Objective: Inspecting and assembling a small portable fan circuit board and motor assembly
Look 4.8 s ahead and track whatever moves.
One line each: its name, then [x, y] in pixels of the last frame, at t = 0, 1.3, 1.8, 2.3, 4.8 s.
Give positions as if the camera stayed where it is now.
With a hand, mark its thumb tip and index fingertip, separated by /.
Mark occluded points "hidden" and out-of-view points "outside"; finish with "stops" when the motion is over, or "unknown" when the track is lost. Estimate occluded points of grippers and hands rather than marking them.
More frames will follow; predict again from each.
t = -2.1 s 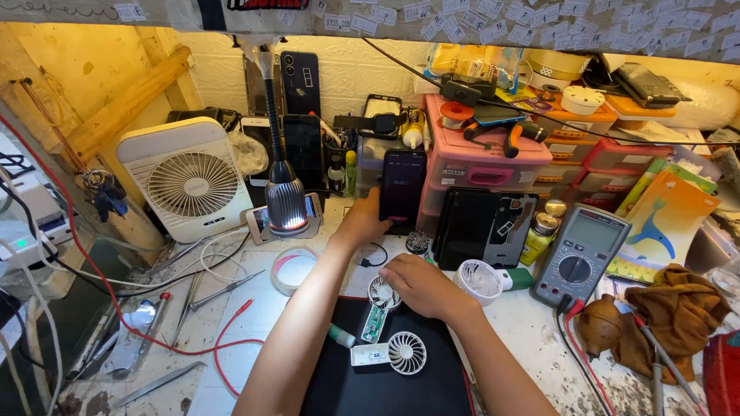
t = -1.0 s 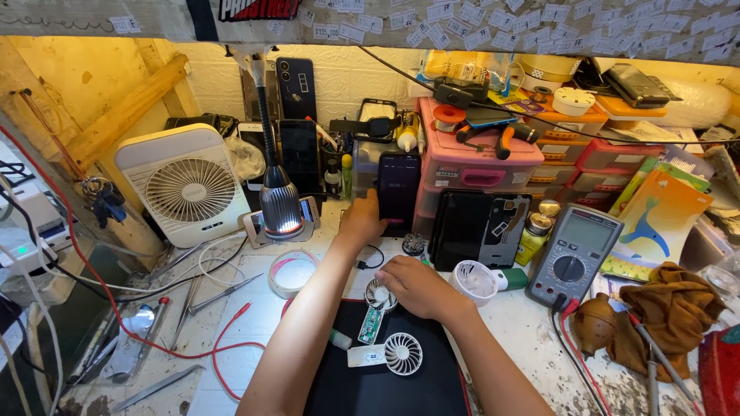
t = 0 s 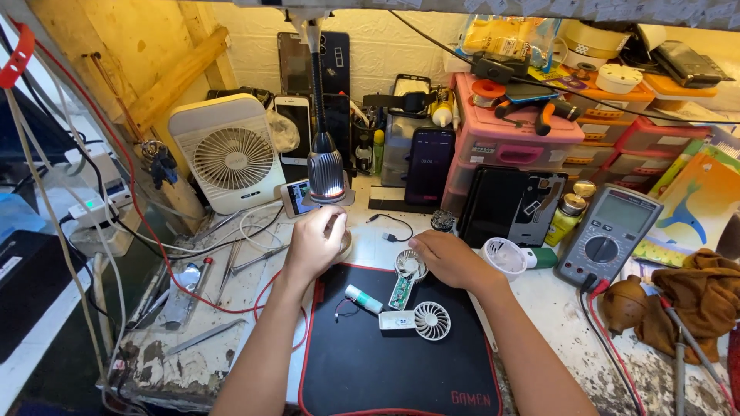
left hand: [343, 216]/[346, 215] [357, 226]/[360, 231] stops

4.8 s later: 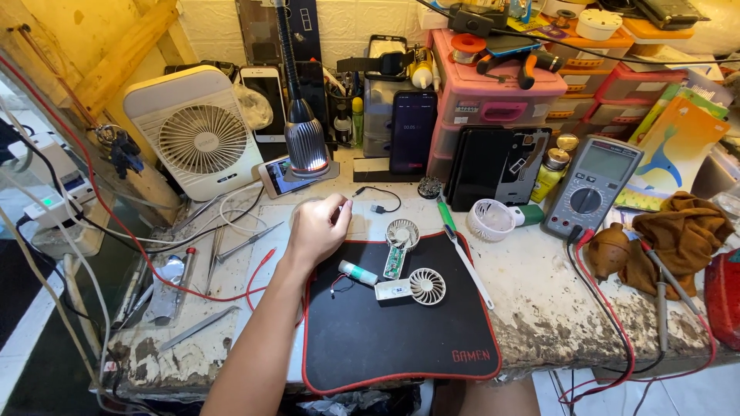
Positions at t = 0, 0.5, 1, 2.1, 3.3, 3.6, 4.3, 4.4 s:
white mini fan body with green circuit board: [399, 246] [399, 246] [399, 246] [397, 215] [385, 244] [383, 244] [384, 236] [388, 226]
left hand: [344, 202]/[348, 211] [343, 202]/[347, 210] [349, 204]/[352, 211] [368, 218]/[369, 195] [344, 221]/[352, 221] [342, 235]/[342, 249] [336, 243]/[342, 253] [353, 259]/[347, 252]

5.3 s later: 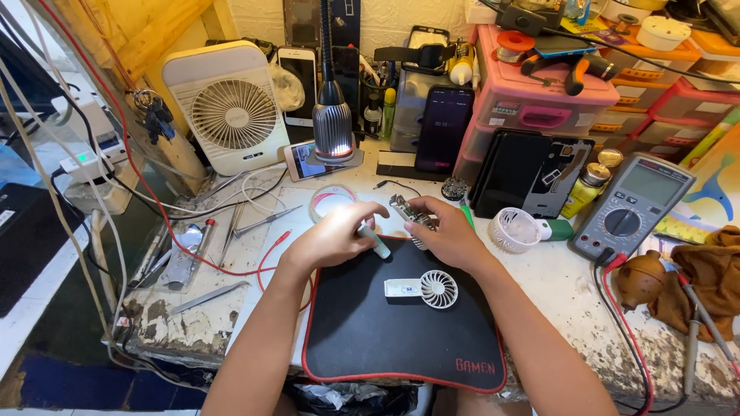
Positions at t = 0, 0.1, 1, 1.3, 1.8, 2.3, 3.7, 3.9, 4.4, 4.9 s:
white mini fan body with green circuit board: [414, 217] [414, 216] [412, 218] [406, 218] [405, 222] [404, 225] [408, 219] [406, 222] [409, 236] [411, 242]
green and white cylindrical battery with wires: [375, 240] [375, 229] [386, 215] [390, 213] [391, 215] [382, 203] [392, 207] [392, 207] [371, 209] [373, 218]
left hand: [373, 241]/[386, 214] [373, 237]/[385, 203] [386, 222]/[379, 170] [389, 219]/[381, 169] [391, 213]/[392, 188] [381, 190]/[375, 183] [395, 218]/[393, 191] [395, 217]/[394, 192] [390, 208]/[389, 197] [389, 212]/[392, 207]
right hand: [411, 226]/[407, 203] [411, 226]/[407, 202] [411, 224]/[410, 198] [403, 224]/[401, 200] [402, 224]/[401, 203] [403, 223]/[404, 204] [403, 220]/[401, 194] [401, 220]/[402, 195] [403, 213]/[395, 207] [400, 218]/[393, 219]

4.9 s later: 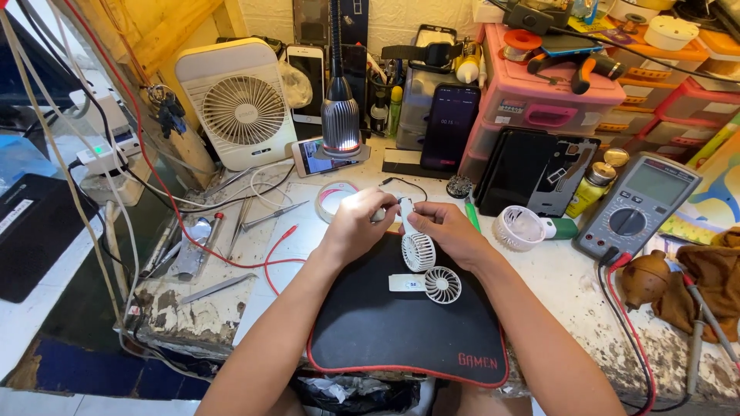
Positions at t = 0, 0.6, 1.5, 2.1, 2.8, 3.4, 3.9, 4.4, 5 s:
white mini fan body with green circuit board: [415, 238] [414, 243] [421, 241] [421, 242] [426, 242] [430, 225] [431, 222] [423, 221] [425, 220]
green and white cylindrical battery with wires: [378, 215] [380, 220] [383, 217] [378, 215] [378, 212] [381, 210] [397, 215] [403, 209] [399, 210]
left hand: [394, 209]/[397, 204] [389, 208]/[386, 208] [398, 208]/[396, 205] [392, 207]/[392, 205] [394, 207]/[398, 202] [382, 220]/[393, 180] [398, 228]/[404, 207] [401, 219]/[406, 194] [398, 219]/[406, 197]
right hand: [405, 214]/[398, 216] [400, 221]/[396, 227] [405, 218]/[401, 220] [403, 222]/[399, 227] [408, 219]/[403, 221] [422, 211]/[422, 194] [422, 212]/[425, 191] [417, 216]/[417, 192] [414, 216]/[414, 189]

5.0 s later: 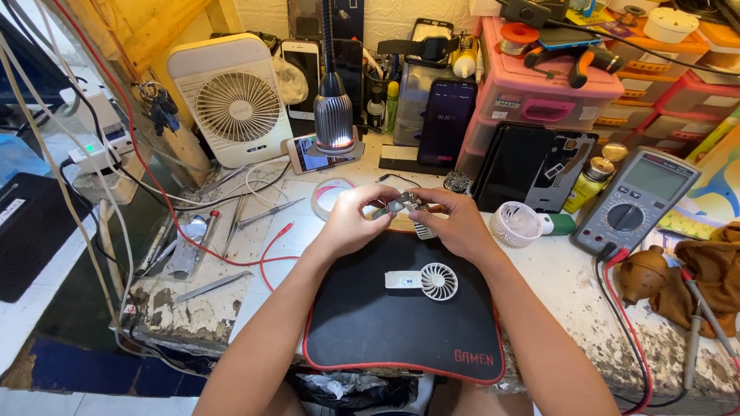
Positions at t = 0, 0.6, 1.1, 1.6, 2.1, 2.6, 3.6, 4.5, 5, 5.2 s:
left hand: [393, 216]/[400, 194] [391, 213]/[398, 188] [395, 213]/[398, 182] [397, 212]/[396, 179] [398, 212]/[395, 178] [399, 212]/[392, 175] [398, 209]/[379, 164] stops

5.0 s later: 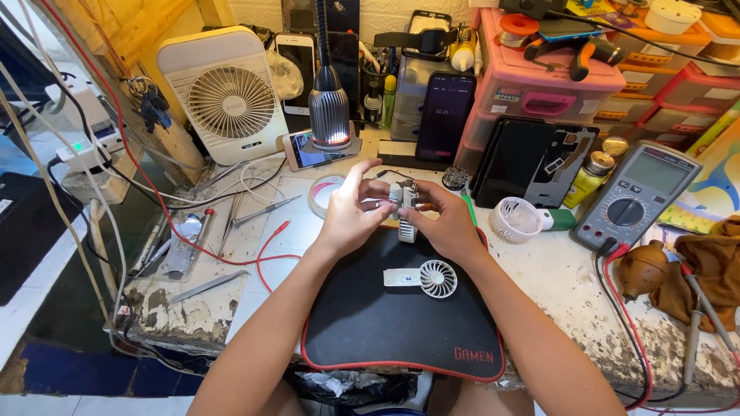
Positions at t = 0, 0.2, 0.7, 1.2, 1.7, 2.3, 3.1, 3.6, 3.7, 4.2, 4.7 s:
left hand: [392, 209]/[380, 161] [394, 209]/[382, 161] [393, 208]/[383, 162] [394, 208]/[385, 163] [395, 213]/[392, 168] [393, 217]/[394, 173] [393, 213]/[395, 170] [395, 215]/[394, 171] [395, 215]/[394, 170] [395, 212]/[400, 180] [394, 210]/[399, 191]

